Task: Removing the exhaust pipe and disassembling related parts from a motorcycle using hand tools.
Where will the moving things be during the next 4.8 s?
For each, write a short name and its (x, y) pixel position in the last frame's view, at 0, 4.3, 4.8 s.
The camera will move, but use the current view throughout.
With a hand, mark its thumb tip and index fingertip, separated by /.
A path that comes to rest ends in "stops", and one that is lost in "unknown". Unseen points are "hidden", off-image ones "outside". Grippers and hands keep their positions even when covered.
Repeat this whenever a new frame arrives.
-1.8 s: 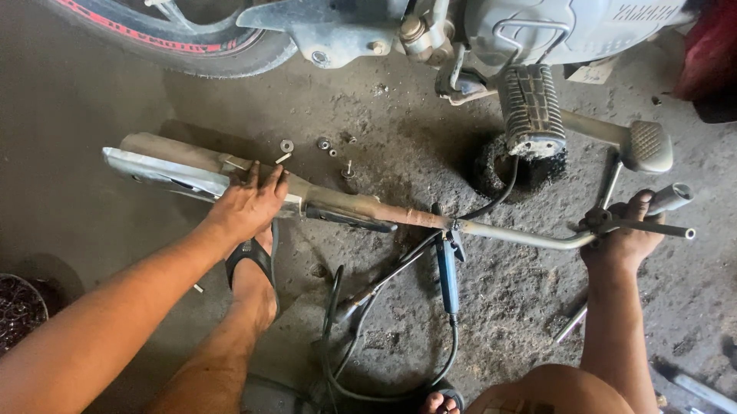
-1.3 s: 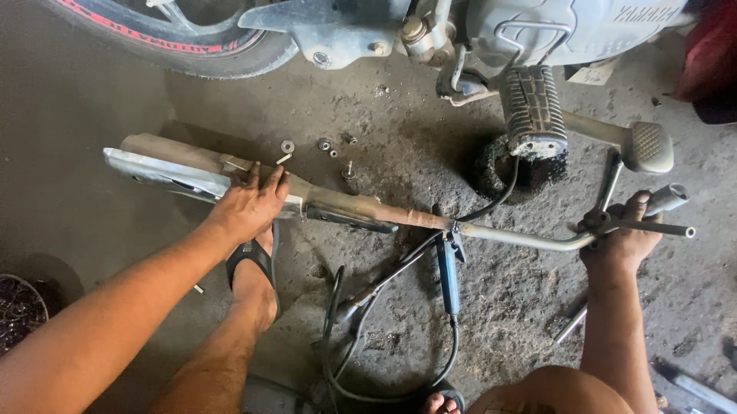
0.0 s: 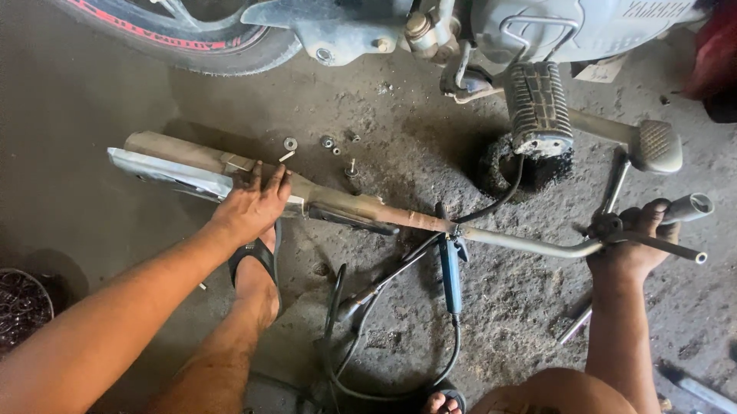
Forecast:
exhaust muffler with chrome heat shield: (280, 193) (351, 191) (348, 203)
left hand: (268, 202)/(282, 174) (340, 218)/(355, 171) (339, 226)/(345, 182)

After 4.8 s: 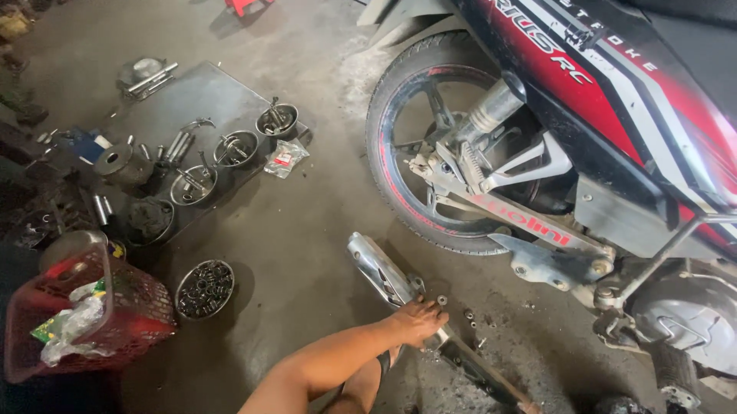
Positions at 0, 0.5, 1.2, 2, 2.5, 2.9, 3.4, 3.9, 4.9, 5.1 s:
exhaust muffler with chrome heat shield: (435, 334) (423, 325) (405, 314) (397, 322) (397, 328) stops
left hand: (419, 350)/(440, 316) (408, 341)/(430, 309) (396, 336)/(420, 304) (392, 345)/(412, 307) (389, 349)/(405, 310) stops

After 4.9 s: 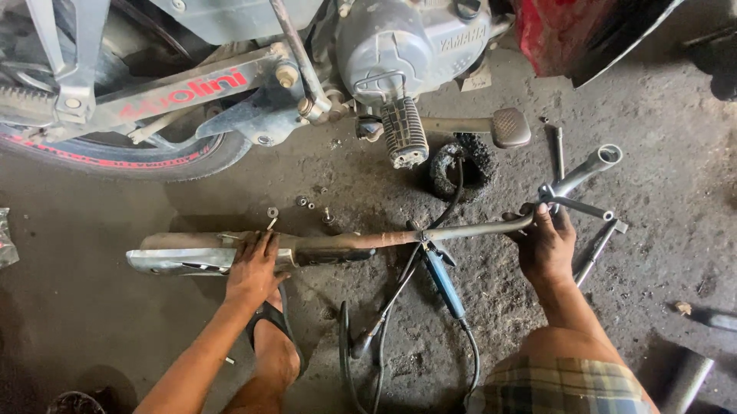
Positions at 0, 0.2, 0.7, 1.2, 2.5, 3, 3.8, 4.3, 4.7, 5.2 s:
curved exhaust header pipe with thin side tube: (530, 220) (531, 219) (526, 217) (525, 214) (521, 207) (521, 203) (522, 207) (522, 203) stops
right hand: (543, 206)/(540, 204) (542, 207)/(539, 206) (539, 204)/(536, 202) (534, 201)/(531, 199) (533, 194)/(532, 192) (534, 190)/(531, 188) (535, 193)/(532, 189) (534, 189)/(530, 185) (537, 190)/(534, 188) (539, 189)/(536, 181)

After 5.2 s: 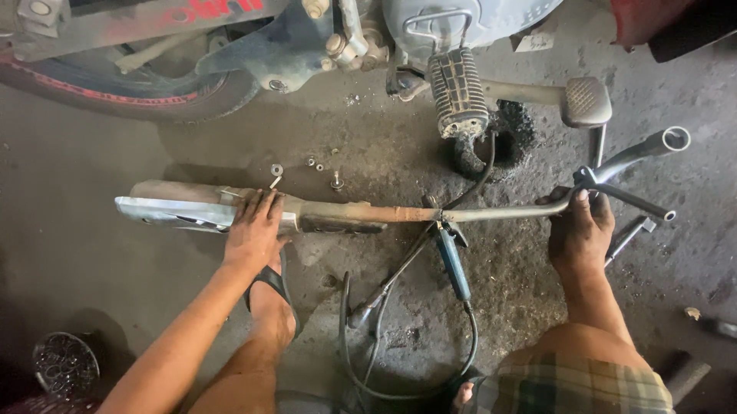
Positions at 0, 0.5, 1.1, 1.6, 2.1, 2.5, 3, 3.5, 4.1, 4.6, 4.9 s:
curved exhaust header pipe with thin side tube: (563, 205) (562, 199) (564, 204) (568, 208) (568, 213) (568, 211) (570, 210) (570, 203) (569, 210) (569, 221) (573, 215)
right hand: (581, 192)/(578, 181) (580, 189)/(578, 176) (581, 193)/(579, 184) (584, 196)/(577, 190) (587, 199)/(578, 195) (587, 195)/(576, 191) (588, 194)/(577, 194) (587, 187)/(579, 187) (584, 196)/(576, 197) (586, 207)/(578, 201) (591, 203)/(587, 192)

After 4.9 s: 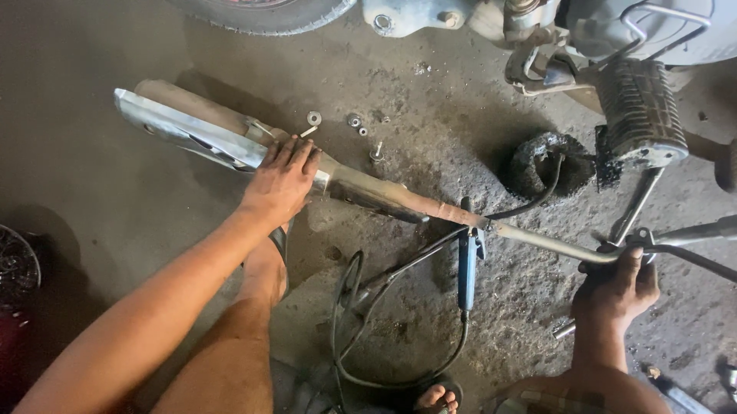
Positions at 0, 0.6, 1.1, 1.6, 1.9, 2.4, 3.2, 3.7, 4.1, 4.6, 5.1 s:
exhaust muffler with chrome heat shield: (304, 167) (303, 165) (304, 164) (306, 165) (307, 164) (303, 161) (306, 146) (296, 159) (330, 195) stops
curved exhaust header pipe with thin side tube: (613, 255) (603, 259) (601, 255) (603, 256) (604, 256) (608, 253) (649, 327) (661, 352) (732, 395) (723, 276) (699, 206)
left hand: (306, 195)/(314, 150) (306, 193)/(314, 148) (305, 194)/(314, 148) (306, 193)/(315, 147) (308, 195)/(316, 146) (307, 193)/(316, 143) (306, 185)/(327, 130) (312, 183)/(334, 143) outside outside outside
right hand: (639, 249)/(633, 237) (625, 250)/(605, 251) (623, 250)/(607, 257) (626, 246)/(613, 253) (621, 246)/(610, 257) (621, 245)/(610, 246) (646, 308)/(631, 315) (654, 333)/(640, 336) (694, 329)/(668, 332) (672, 242)/(653, 244) (624, 175)/(609, 176)

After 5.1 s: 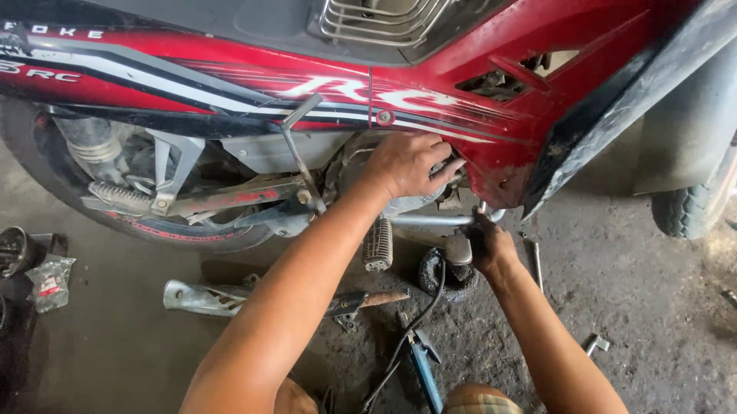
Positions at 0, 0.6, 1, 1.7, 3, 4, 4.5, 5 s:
curved exhaust header pipe with thin side tube: (472, 220) (464, 221) (463, 228) (462, 228) (481, 212) (501, 244) (478, 222) (518, 219)
left hand: (460, 162)/(443, 156) (460, 172)/(442, 164) (451, 175)/(432, 165) (452, 176)/(434, 166) (451, 183)/(453, 175) (446, 197)/(445, 180) (440, 194)/(435, 177) (439, 196)/(434, 181)
right hand: (483, 211)/(476, 215) (470, 210)/(470, 210) (473, 213)/(464, 210) (456, 225)/(454, 229) (587, 333)/(605, 333) (443, 237)/(435, 222) (474, 249)/(469, 236) (487, 236)/(487, 232)

